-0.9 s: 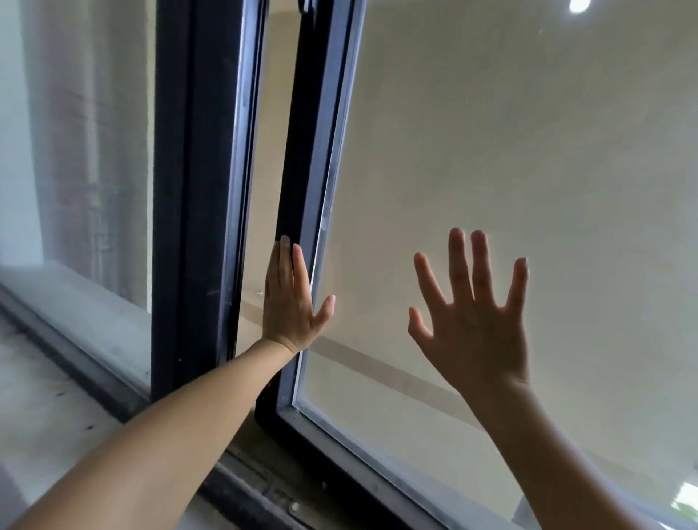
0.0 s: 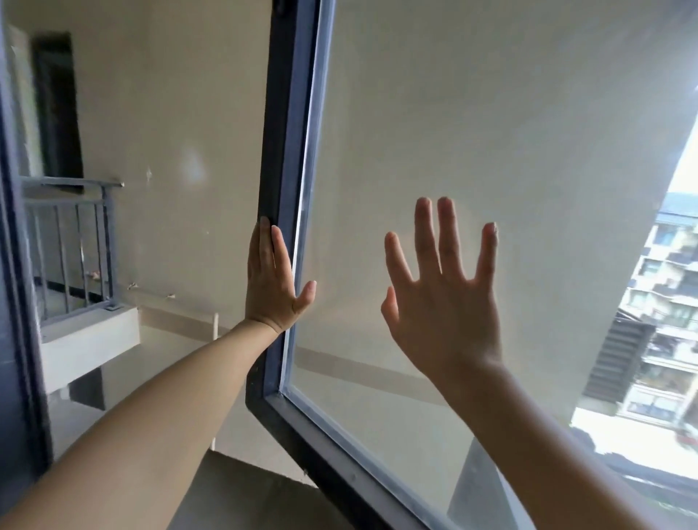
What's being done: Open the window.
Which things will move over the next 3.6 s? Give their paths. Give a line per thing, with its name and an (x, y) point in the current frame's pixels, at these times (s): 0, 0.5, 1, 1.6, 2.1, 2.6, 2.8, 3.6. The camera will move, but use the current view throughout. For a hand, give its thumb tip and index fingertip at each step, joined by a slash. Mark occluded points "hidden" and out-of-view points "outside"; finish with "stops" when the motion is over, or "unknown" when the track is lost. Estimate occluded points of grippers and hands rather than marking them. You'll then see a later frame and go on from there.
black-framed glass window sash: (485, 235) (497, 235) (498, 231) (479, 236) (491, 240) (502, 257) (504, 256) (527, 271)
left hand: (310, 264)/(270, 214) (344, 258)/(313, 216) (283, 263)/(271, 271) (292, 273)/(307, 284) (323, 269)/(326, 272) (349, 269)/(359, 280) (351, 269)/(358, 281) (349, 277)/(344, 287)
right hand: (396, 287)/(403, 230) (405, 279)/(414, 229) (410, 277)/(416, 225) (407, 280)/(417, 228) (423, 277)/(433, 236) (421, 275)/(432, 247) (427, 274)/(435, 240) (411, 397)/(425, 352)

